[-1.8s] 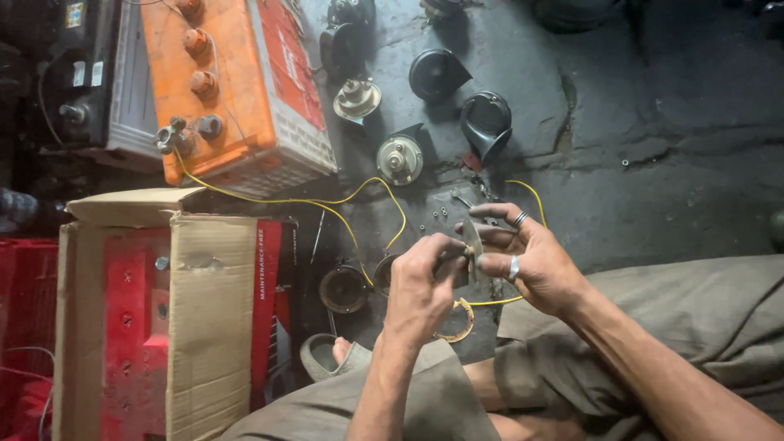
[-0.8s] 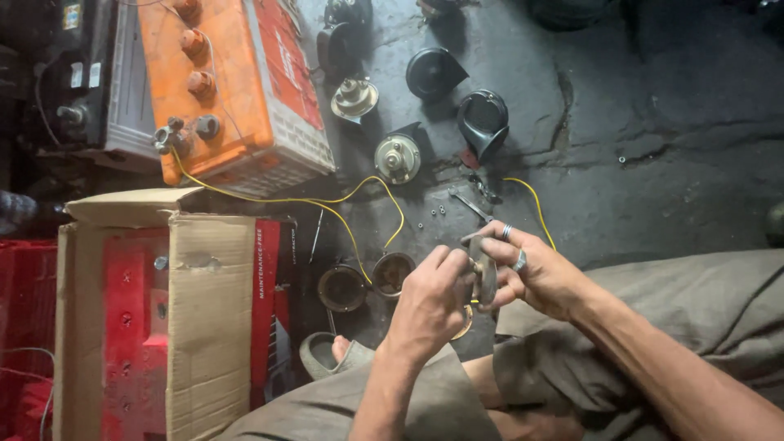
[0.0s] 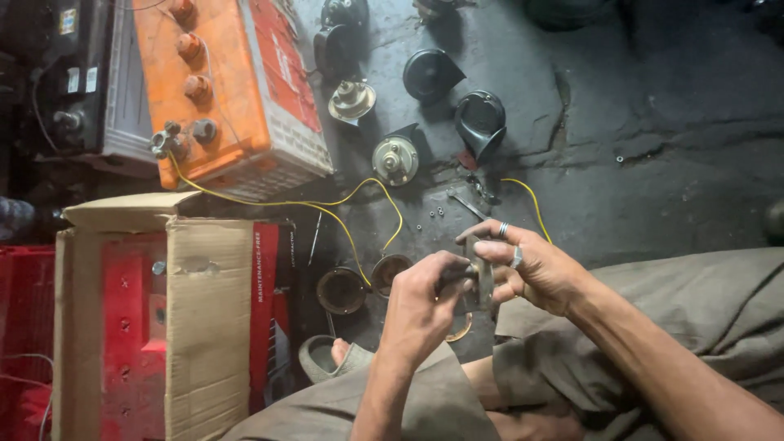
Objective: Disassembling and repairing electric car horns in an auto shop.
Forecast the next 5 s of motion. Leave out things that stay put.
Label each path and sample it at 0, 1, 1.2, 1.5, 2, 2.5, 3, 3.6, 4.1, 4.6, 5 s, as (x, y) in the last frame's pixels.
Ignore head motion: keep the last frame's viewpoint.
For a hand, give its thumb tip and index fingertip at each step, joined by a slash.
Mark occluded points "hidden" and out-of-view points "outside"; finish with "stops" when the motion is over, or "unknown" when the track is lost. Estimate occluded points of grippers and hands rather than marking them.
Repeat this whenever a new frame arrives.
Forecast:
round metal horn diaphragm disc: (481, 273) (464, 290) (472, 307) (466, 309) (441, 287) (446, 287) (449, 297) (443, 292) (455, 319) (454, 280) (463, 320)
small piece of grey sandpaper: (456, 276) (452, 306) (452, 326) (447, 306) (426, 288) (430, 290) (433, 308) (431, 319) (437, 345) (440, 348) (442, 351)
left hand: (466, 284)/(465, 265) (454, 275)/(458, 289) (459, 297)/(473, 298) (439, 309)/(436, 298) (430, 292)/(422, 289) (429, 290)/(423, 288) (425, 307)/(421, 297) (432, 306)/(429, 302) (438, 327)/(441, 318) (437, 303)/(434, 292) (433, 335)/(443, 310)
right hand: (482, 244)/(465, 240) (475, 301)/(458, 246) (486, 336)/(454, 275) (455, 270)/(439, 285) (439, 289)/(425, 266) (443, 287)/(431, 265) (448, 290)/(429, 272) (452, 330)/(417, 253) (460, 342)/(424, 292) (451, 310)/(431, 250) (458, 342)/(430, 271)

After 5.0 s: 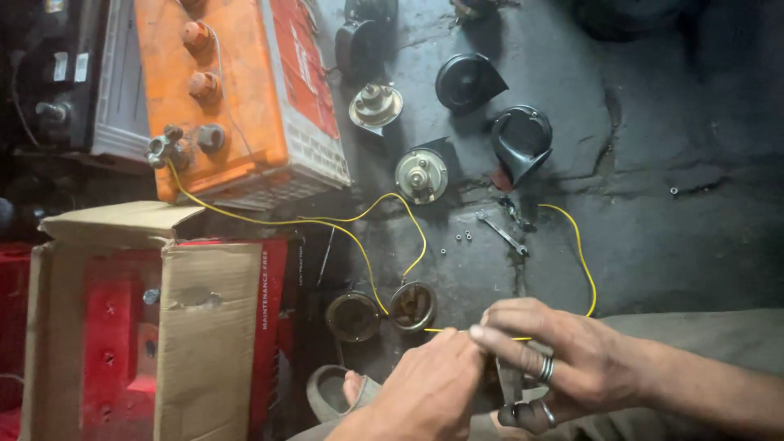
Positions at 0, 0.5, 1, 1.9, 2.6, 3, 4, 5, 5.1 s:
round metal horn diaphragm disc: (508, 377) (501, 383) (503, 328) (524, 408) (518, 364) (517, 367) (516, 352) (536, 374) (532, 388)
small piece of grey sandpaper: (479, 407) (481, 410) (492, 350) (499, 405) (503, 390) (506, 411) (501, 376) (517, 406) (513, 405)
left hand: (468, 385)/(481, 358) (490, 388)/(479, 371) (473, 354)/(471, 342) (505, 402)/(505, 373) (481, 393)/(488, 375) (474, 384)/(480, 368) (478, 375)/(483, 360) (493, 390)/(493, 375) (481, 393)/(489, 375)
right hand: (503, 406)/(478, 323) (503, 413)/(474, 312) (586, 347)/(561, 282) outside/(491, 352) (531, 374)/(530, 372) (529, 368)/(526, 358) (538, 407)/(530, 337) (547, 418)/(515, 333) (542, 422)/(521, 335)

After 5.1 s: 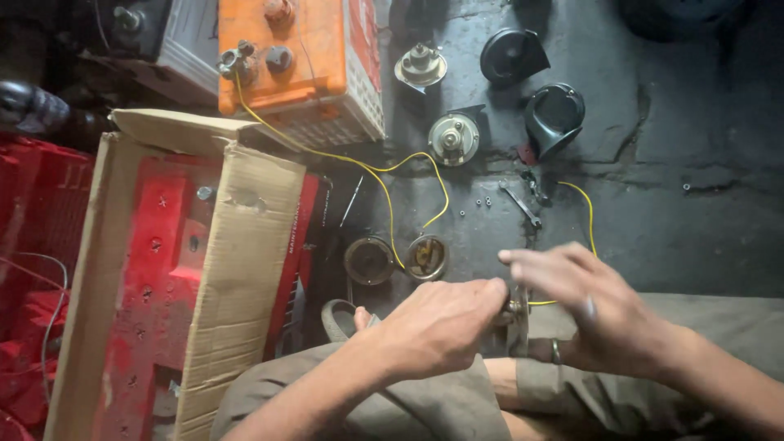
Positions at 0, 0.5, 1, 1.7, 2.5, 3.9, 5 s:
round metal horn diaphragm disc: (519, 316) (526, 324) (528, 320) (527, 316) (517, 321) (522, 319) (535, 328)
left hand: (472, 322)/(482, 306) (472, 335)/(481, 313) (476, 331)/(484, 313) (494, 322)/(490, 313) (481, 332)/(484, 317) (489, 326)/(487, 315) (499, 338)/(493, 321)
right hand: (525, 343)/(518, 265) (523, 348)/(521, 270) (524, 353)/(528, 272) (531, 350)/(509, 280) (523, 354)/(503, 267) (522, 362)/(510, 273) (566, 334)/(514, 311)

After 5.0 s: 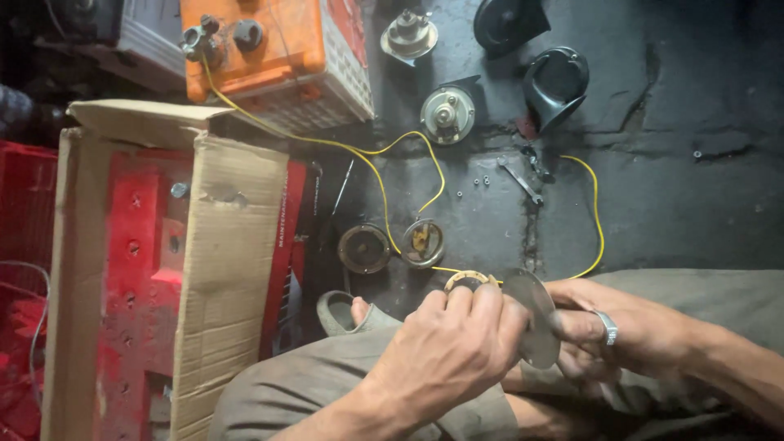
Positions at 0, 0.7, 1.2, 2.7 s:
round metal horn diaphragm disc: (533, 318) (527, 304) (558, 269) (650, 179)
small piece of grey sandpaper: hidden (491, 286) (514, 320) hidden
left hand: (496, 332)/(488, 314) (503, 313)/(487, 306) (480, 277)/(523, 286) (486, 269)/(498, 219)
right hand: (566, 325)/(511, 299) (548, 369)/(497, 247) (623, 299)/(514, 223) (633, 235)/(652, 115)

